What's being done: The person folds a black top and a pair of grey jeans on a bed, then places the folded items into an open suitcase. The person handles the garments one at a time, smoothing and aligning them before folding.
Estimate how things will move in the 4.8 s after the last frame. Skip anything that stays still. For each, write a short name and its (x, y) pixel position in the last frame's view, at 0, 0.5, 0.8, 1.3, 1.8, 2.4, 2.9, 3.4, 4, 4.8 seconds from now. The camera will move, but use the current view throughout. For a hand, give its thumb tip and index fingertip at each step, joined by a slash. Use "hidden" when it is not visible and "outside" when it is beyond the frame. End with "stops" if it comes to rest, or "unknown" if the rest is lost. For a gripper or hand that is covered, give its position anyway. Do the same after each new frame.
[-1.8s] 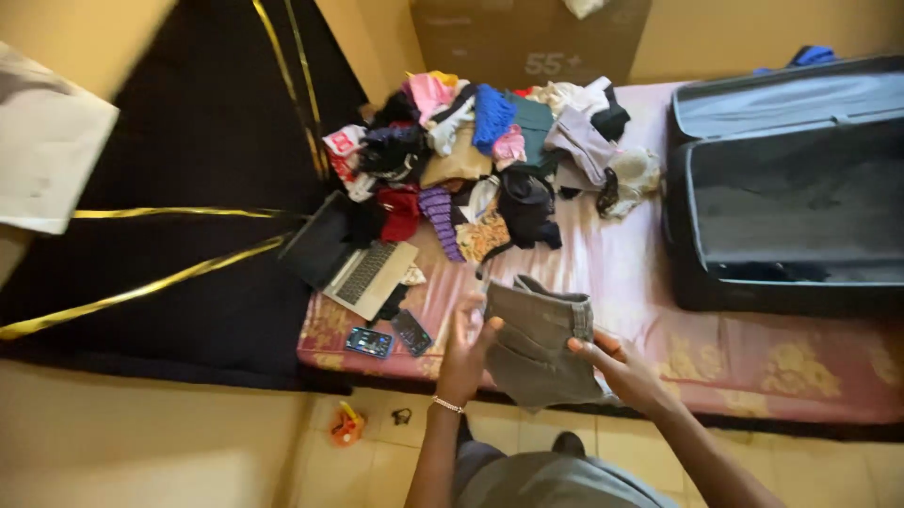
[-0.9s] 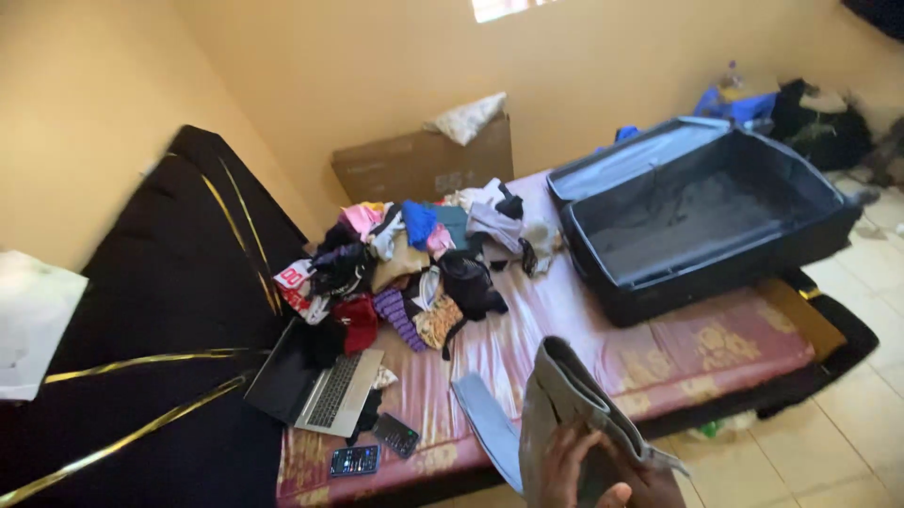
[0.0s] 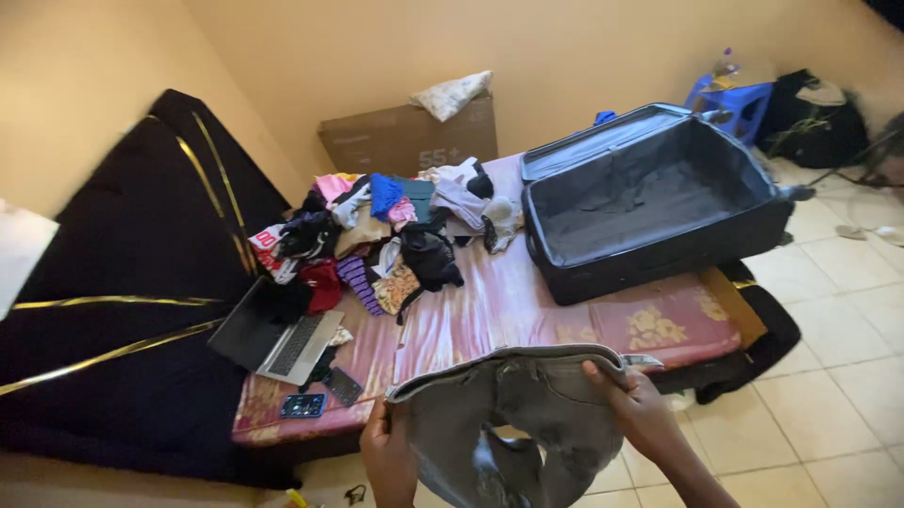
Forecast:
grey ripped jeans: (511, 409) (482, 458) (471, 470) (456, 498) (474, 507) (454, 389) (456, 422) (474, 429) (456, 461) (463, 439)
left hand: (401, 403)/(406, 394) (375, 460)/(374, 453) (351, 492)/(359, 483) (329, 503)/(335, 496) outside/(365, 507) (407, 321)/(400, 313) outside outside outside outside
right hand: (591, 372)/(579, 386) (551, 406)/(552, 420) (537, 446)/(537, 446) (497, 484)/(504, 488) (526, 466)/(532, 472) (486, 315)/(500, 305) (449, 498)/outside outside outside outside

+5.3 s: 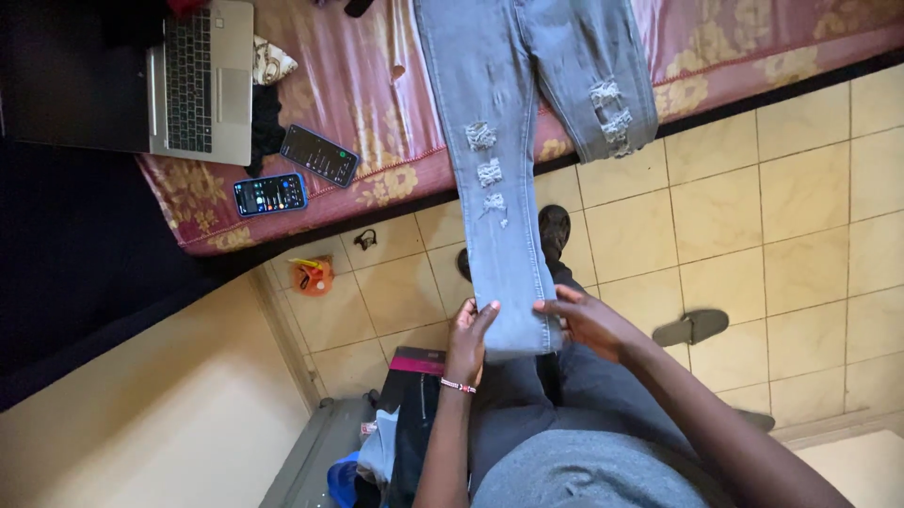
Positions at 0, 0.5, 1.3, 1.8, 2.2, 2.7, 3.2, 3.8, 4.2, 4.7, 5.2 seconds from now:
grey ripped jeans: (511, 78) (489, 43) (447, 47) (450, 7) (468, 37) (500, 62) (500, 62) (487, 63) (488, 54) (506, 67) (515, 51)
left hand: (495, 305)/(497, 298) (472, 276)/(483, 267) outside/(327, 10) (378, 132)/(362, 138) (393, 166)/(387, 169) (411, 191)/(408, 191) (443, 186)/(441, 193) (539, 217)/(536, 202) (562, 151)/(559, 153) (588, 160)/(602, 155) (694, 252)/(693, 255)
right hand: (539, 302)/(529, 298) (517, 257)/(525, 216) outside outside/(387, 3) (405, 41)/(411, 62) (451, 62)/(454, 63) (532, 177)/(529, 186) (629, 157)/(644, 152) (642, 128)/(636, 142) (656, 171)/(640, 174) (707, 155)/(683, 169)

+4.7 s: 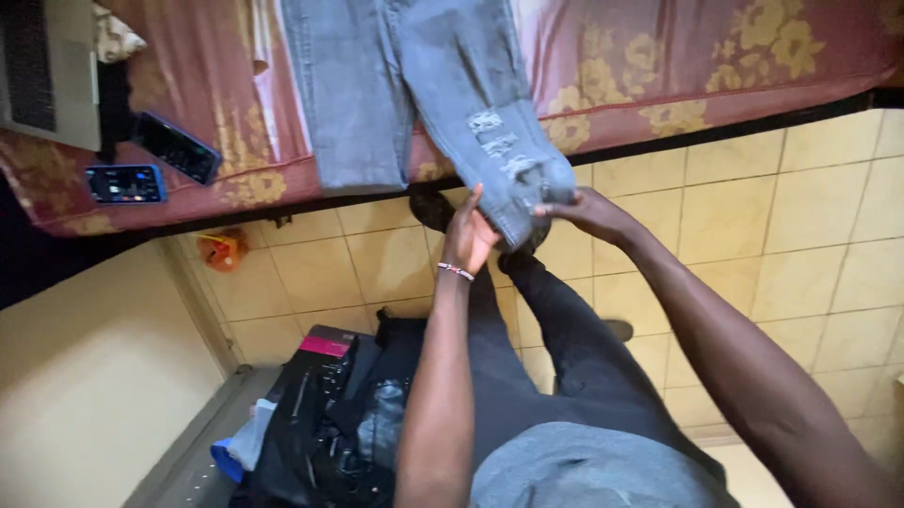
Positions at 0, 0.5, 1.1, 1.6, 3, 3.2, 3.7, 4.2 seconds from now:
grey ripped jeans: (417, 71) (422, 56) (432, 55) (412, 14) (408, 21) (410, 27) (422, 39) (432, 55)
left hand: (476, 187)/(497, 179) (575, 284)/(579, 283) (530, 247)/(508, 229) (461, 98)/(484, 107) (325, 81)/(333, 90) (327, 143)/(318, 154) (341, 152)/(334, 163) (377, 196)/(370, 200)
right hand: (541, 202)/(534, 200) (589, 191)/(572, 199) (598, 286)/(583, 248) (548, 54)/(541, 41) (535, 58)/(539, 67) (516, 72)/(533, 75) (540, 73)/(553, 82) (581, 125)/(599, 112)

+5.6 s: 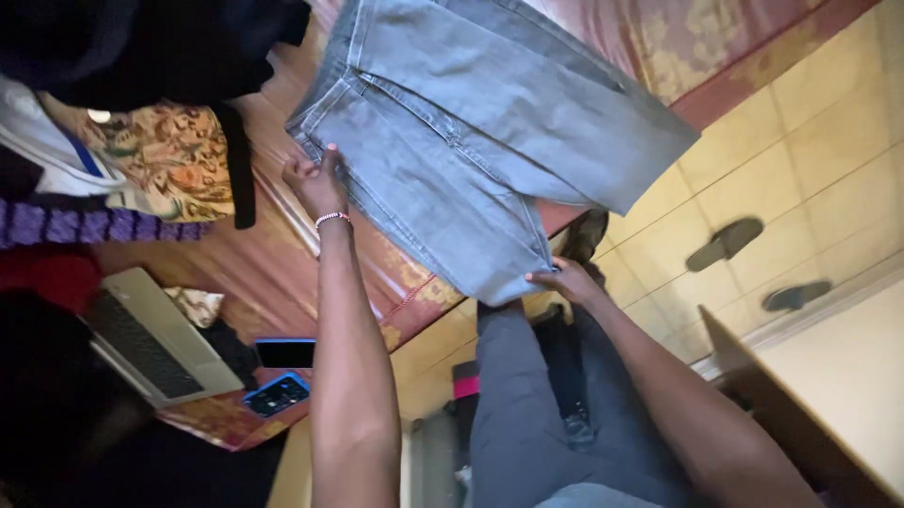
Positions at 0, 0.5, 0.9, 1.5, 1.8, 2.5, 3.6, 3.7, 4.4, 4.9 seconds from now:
grey ripped jeans: (480, 141) (488, 144) (501, 117) (516, 138) (521, 128) (512, 133) (460, 90) (482, 90) (479, 113) (464, 112)
left hand: (335, 148)/(299, 156) (318, 122)/(295, 121) (327, 36)/(289, 22) (446, 71)/(458, 32) (454, 51)/(455, 41) (455, 32)/(454, 3) (505, 207)/(492, 202) (529, 208)/(520, 208) (562, 223)/(561, 231) (542, 221)/(542, 219)
right hand: (532, 279)/(533, 269) (568, 276)/(565, 263) (598, 237)/(585, 238) (612, 201)/(602, 199) (625, 195)/(615, 203) (636, 177)/(639, 170) (628, 194)/(625, 185) (631, 173)/(626, 167) (622, 152)/(625, 160) (611, 164)/(608, 172)

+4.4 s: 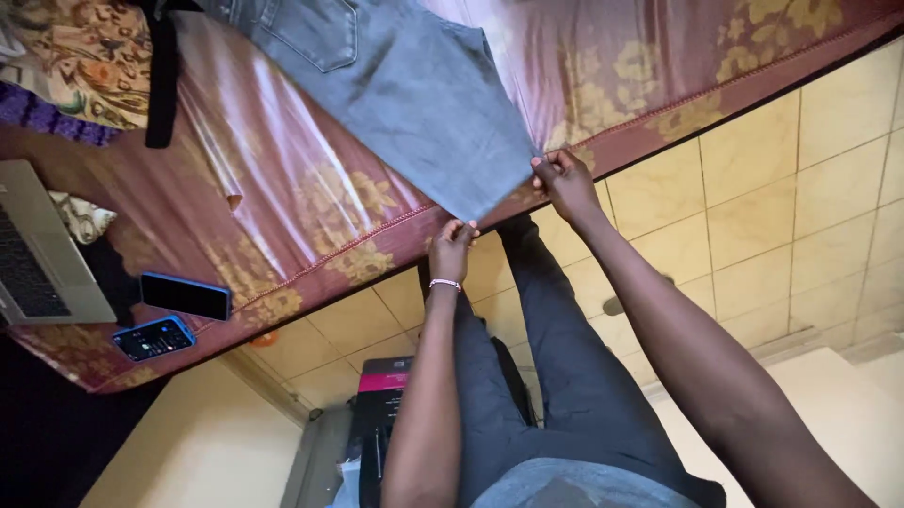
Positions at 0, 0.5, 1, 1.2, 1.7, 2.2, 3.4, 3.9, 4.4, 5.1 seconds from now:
grey ripped jeans: (403, 92) (384, 87) (464, 140) (515, 194) (462, 169) (446, 117) (424, 161) (435, 160) (447, 178) (399, 215)
left hand: (474, 222)/(474, 231) (453, 216)/(457, 216) (496, 249)/(480, 266) (457, 157)/(489, 159) (426, 141)/(460, 132) (373, 84)/(360, 72) (465, 222)/(437, 187) (477, 222)/(446, 178) (511, 248)/(491, 212) (402, 273)/(407, 238)
right hand: (536, 160)/(539, 168) (518, 167)/(520, 177) (584, 239)/(576, 233) (615, 281)/(609, 272) (526, 220)/(524, 214) (397, 82)/(397, 79) (468, 205)/(453, 196) (491, 201)/(478, 201) (497, 197)/(486, 208) (507, 188)/(443, 217)

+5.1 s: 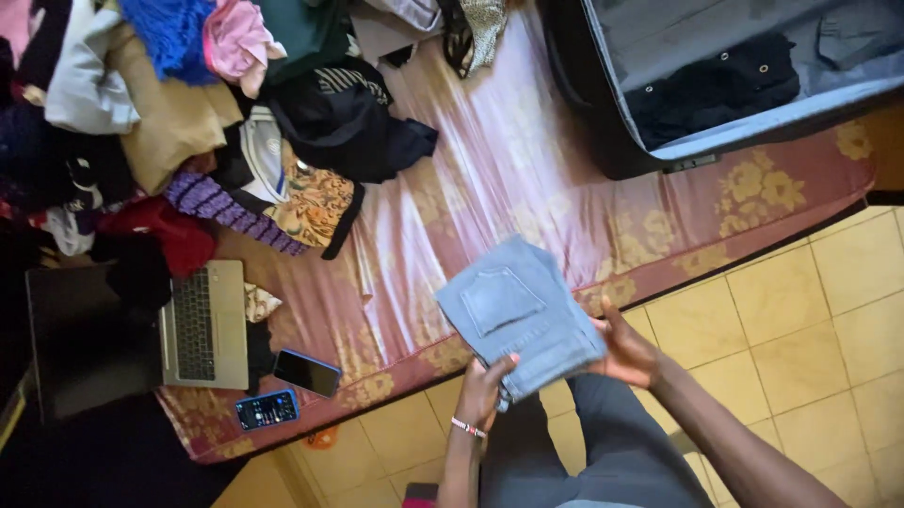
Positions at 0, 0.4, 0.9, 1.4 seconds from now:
grey ripped jeans: (518, 317) (533, 342) (551, 319) (750, 160)
left hand: (516, 359)/(516, 338) (472, 339)/(480, 332) (537, 265)/(518, 266) (656, 172)/(637, 163)
right hand: (602, 305)/(548, 324) (553, 349)/(543, 334) (585, 344)/(559, 325) (839, 149)/(772, 160)

